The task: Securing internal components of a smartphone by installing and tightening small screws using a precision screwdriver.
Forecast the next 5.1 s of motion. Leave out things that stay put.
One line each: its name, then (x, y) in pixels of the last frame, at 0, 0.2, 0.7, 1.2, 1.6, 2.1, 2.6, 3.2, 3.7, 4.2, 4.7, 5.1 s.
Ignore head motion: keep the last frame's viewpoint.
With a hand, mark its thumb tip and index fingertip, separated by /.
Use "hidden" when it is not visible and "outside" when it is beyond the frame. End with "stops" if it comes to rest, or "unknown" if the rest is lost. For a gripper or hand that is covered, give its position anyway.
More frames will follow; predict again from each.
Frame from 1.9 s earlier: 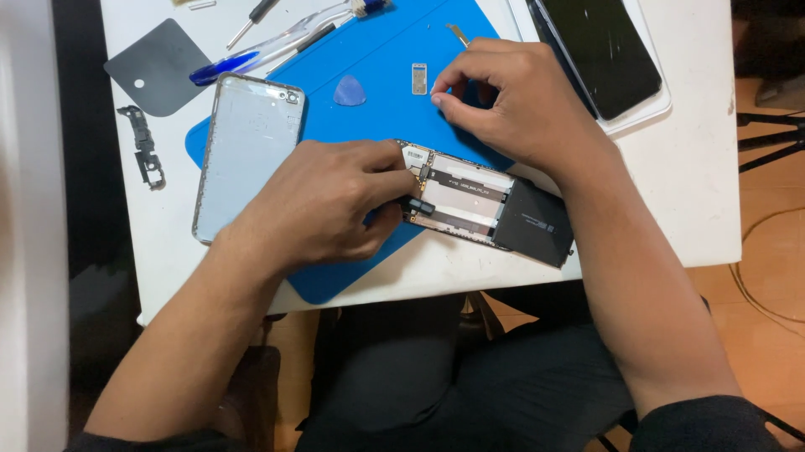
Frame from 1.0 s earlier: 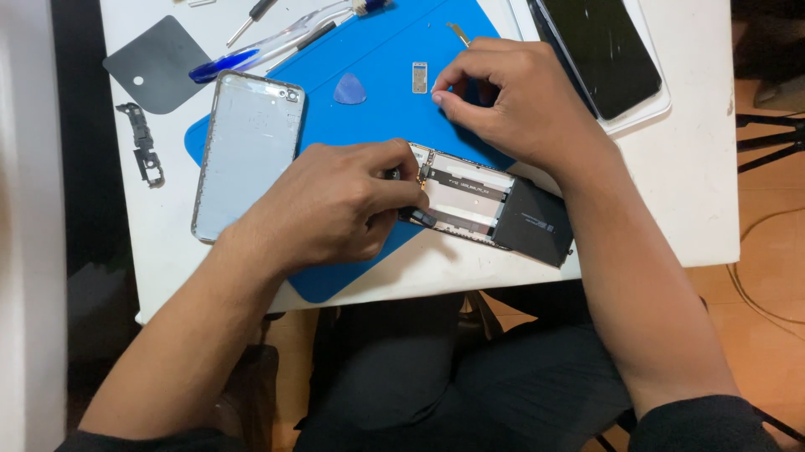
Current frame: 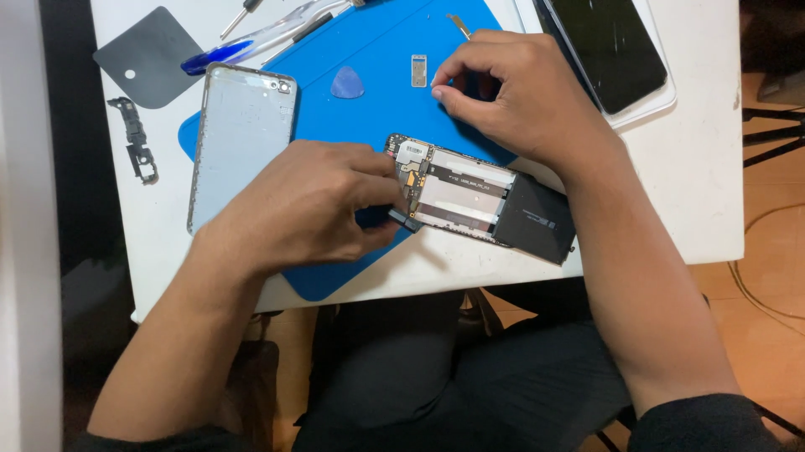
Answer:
black precision screwdriver: (398, 216) (396, 209) (396, 218) (397, 208) (361, 121) (350, 132) (347, 131) (347, 131) (338, 109) (367, 123) stops
left hand: (389, 222)/(398, 213) (393, 216)/(398, 203) (391, 221)/(406, 206) (396, 220)/(397, 203) (368, 130)/(372, 78) (364, 130)/(364, 123) (402, 220)/(400, 211) (337, 173)/(317, 135) (332, 151)/(341, 130) (396, 161)/(385, 133) stops
right hand: (436, 90)/(439, 89) (436, 91)/(439, 88) (437, 91)/(440, 91) (435, 92)/(440, 90) (437, 97)/(438, 91) (435, 98)/(433, 98) (425, 219)/(419, 197) (416, 222)/(409, 204) (416, 222)/(416, 215) (416, 224)/(413, 221) stops

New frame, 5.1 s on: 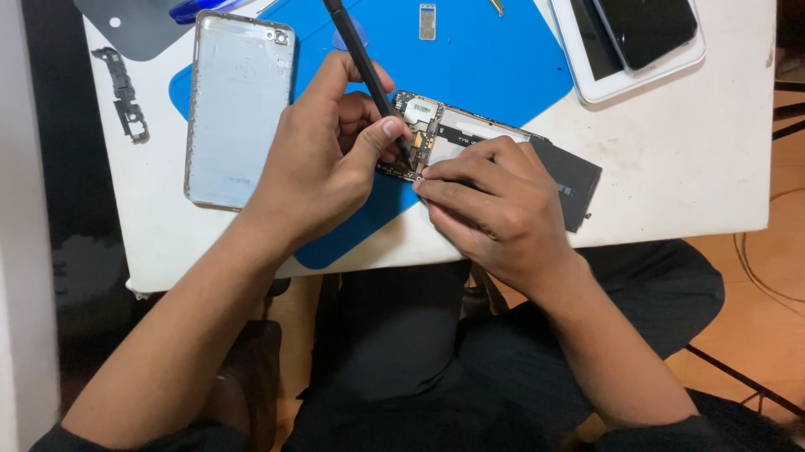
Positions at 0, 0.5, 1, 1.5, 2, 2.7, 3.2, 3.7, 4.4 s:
black precision screwdriver: (369, 75) (369, 77) (369, 74) (378, 81) (356, 68) (351, 66) (321, 47) (323, 48) (312, 86)
left hand: (400, 120)/(391, 91) (399, 122)/(392, 90) (404, 124)/(393, 87) (404, 128)/(397, 93) (395, 109)/(379, 77) (389, 101)/(368, 64) (372, 83)/(344, 49) (380, 92)/(355, 56) (379, 117)/(352, 84)
right hand: (422, 192)/(417, 188) (423, 190)/(423, 186) (420, 187)/(419, 187) (422, 189)/(421, 186) (420, 189)/(436, 184) (424, 185)/(434, 167) (422, 185)/(435, 180) (423, 173)/(437, 173) (423, 190)/(436, 190)

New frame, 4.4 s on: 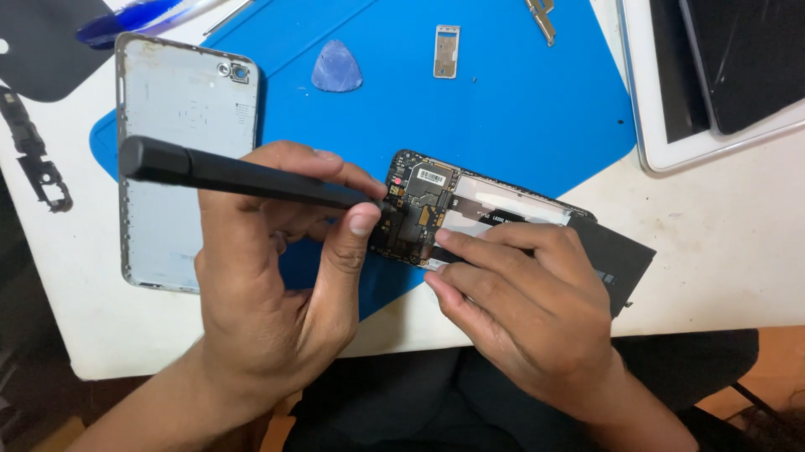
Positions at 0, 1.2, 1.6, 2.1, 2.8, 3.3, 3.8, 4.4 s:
black precision screwdriver: (264, 183) (317, 201) (323, 201) (289, 221) (174, 162) (316, 182) (387, 227) (280, 207)
left hand: (367, 211)/(327, 169) (388, 223)/(361, 183) (388, 217)/(358, 180) (365, 205)/(351, 185) (301, 193)/(263, 165) (335, 200)/(342, 183) (348, 230)/(368, 224) (318, 220)/(298, 215)
right hand: (426, 276)/(443, 281) (425, 274)/(412, 243) (425, 276)/(419, 247) (423, 276)/(428, 250) (422, 277)/(442, 256) (415, 289)/(411, 242) (421, 272)/(429, 245) (424, 267)/(410, 230)

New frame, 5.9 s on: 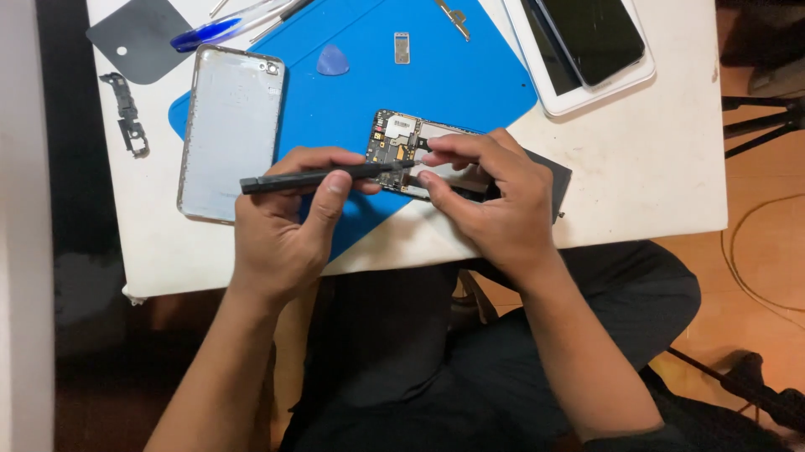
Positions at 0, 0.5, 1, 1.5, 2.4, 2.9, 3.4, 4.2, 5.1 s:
black precision screwdriver: (331, 175) (336, 187) (323, 191) (365, 215) (364, 218) (363, 218) (361, 218) (355, 211) (300, 136)
left hand: (345, 176)/(359, 159) (354, 193)/(367, 169) (339, 189)/(345, 169) (380, 219)/(387, 195) (379, 222)/(394, 207) (378, 224)/(392, 208) (376, 225)/(388, 206) (373, 210)/(382, 191) (334, 142)/(294, 113)
right hand: (422, 176)/(432, 140) (433, 169)/(435, 153) (452, 163)/(454, 157) (455, 172)/(462, 170) (449, 173)/(458, 168) (454, 174)/(470, 173) (460, 170)/(474, 175) (452, 173)/(466, 180) (440, 168)/(439, 157)

